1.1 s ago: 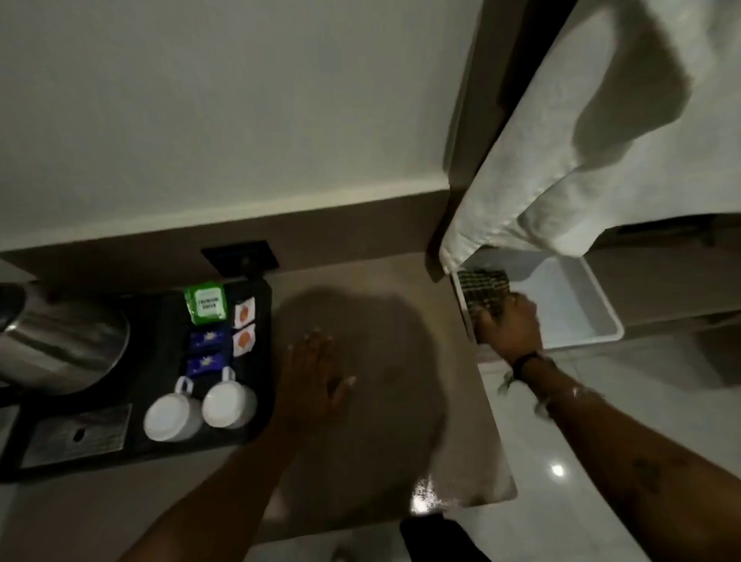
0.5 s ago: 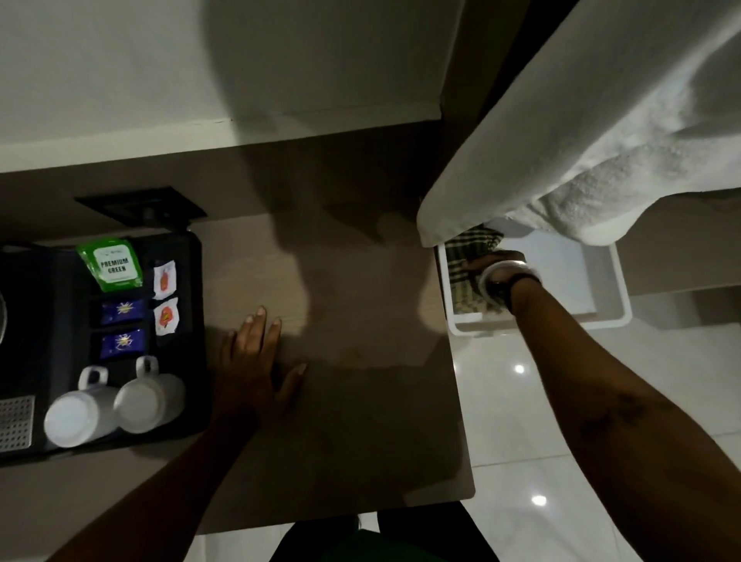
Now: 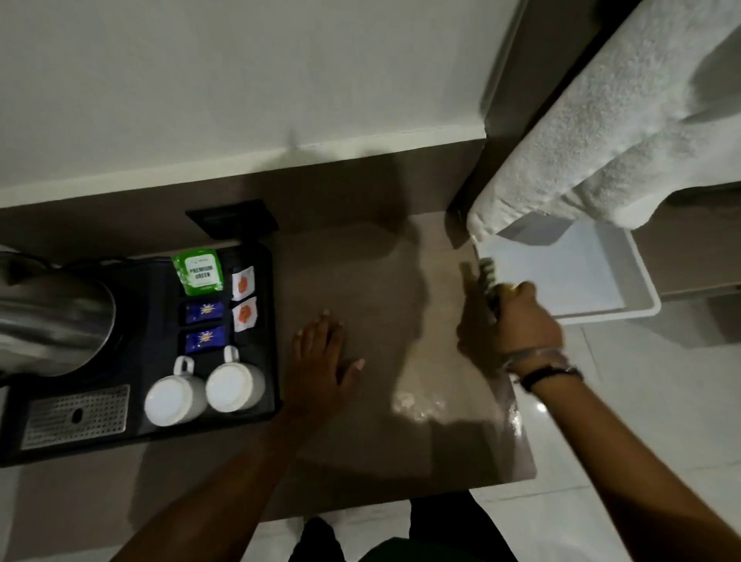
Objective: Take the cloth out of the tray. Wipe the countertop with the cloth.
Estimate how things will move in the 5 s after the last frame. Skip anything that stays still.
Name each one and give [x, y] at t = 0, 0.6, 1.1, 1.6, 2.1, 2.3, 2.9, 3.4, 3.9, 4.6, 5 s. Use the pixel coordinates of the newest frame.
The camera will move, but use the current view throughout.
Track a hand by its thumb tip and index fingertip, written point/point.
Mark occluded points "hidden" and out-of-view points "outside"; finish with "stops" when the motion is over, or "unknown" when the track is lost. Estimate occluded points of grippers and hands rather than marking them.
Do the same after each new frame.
dark checkered cloth: [490, 287] [394, 390] [426, 332] [445, 340] [432, 360] [379, 251] [461, 353] [445, 386] [425, 321] [359, 289] [431, 329]
left hand: [360, 366]/[343, 334] [278, 506]/[301, 456] [279, 503]/[306, 463] [281, 505]/[306, 466] stops
right hand: [475, 327]/[485, 304] [358, 416]/[395, 366] [387, 336]/[429, 301] [402, 325]/[440, 297] [396, 371]/[421, 333] [348, 260]/[371, 235] [424, 351]/[453, 322] [391, 386]/[419, 355] [389, 324]/[420, 297] [332, 316]/[354, 285] [396, 316]/[427, 289]

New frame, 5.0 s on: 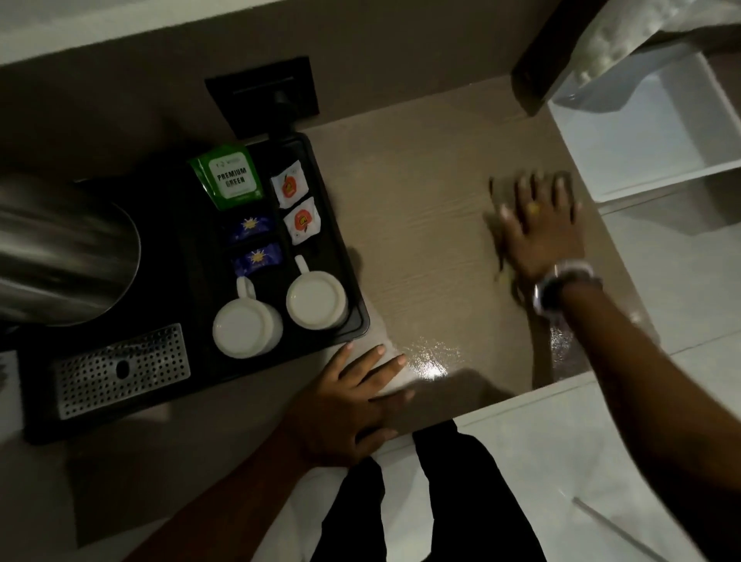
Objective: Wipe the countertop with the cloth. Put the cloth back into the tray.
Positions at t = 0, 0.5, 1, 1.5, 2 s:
dark checkered cloth: [530, 206] [417, 297] [513, 305] [601, 130] [595, 134]
left hand: [393, 425]/[409, 385] [390, 427]/[407, 386] [460, 325]/[458, 299] [496, 240]/[474, 217] [509, 228]/[478, 212]
right hand: [491, 194]/[513, 164] [416, 336]/[403, 284] [540, 324]/[543, 326] [617, 90]/[595, 99] [616, 121]/[626, 109]

